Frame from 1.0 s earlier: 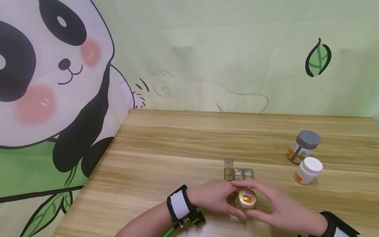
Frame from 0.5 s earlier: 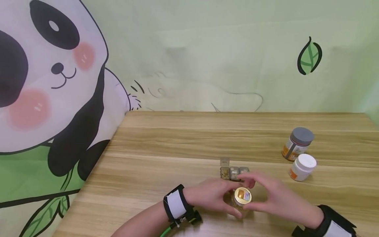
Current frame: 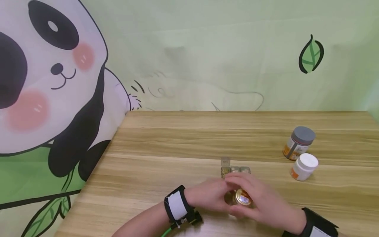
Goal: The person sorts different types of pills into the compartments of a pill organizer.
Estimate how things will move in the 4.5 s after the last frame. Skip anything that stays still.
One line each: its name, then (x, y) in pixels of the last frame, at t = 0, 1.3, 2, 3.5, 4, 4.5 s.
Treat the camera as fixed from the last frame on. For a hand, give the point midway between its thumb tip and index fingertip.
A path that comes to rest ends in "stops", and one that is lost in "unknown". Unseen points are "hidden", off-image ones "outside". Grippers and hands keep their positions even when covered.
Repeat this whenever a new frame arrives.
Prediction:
clear pill bottle with gold cap: (241, 199) (252, 202) (275, 169) (276, 161) stops
left hand: (238, 196) (235, 189) (217, 174) (221, 174) (220, 179) (221, 179)
right hand: (222, 187) (241, 193) (264, 157) (231, 171) stops

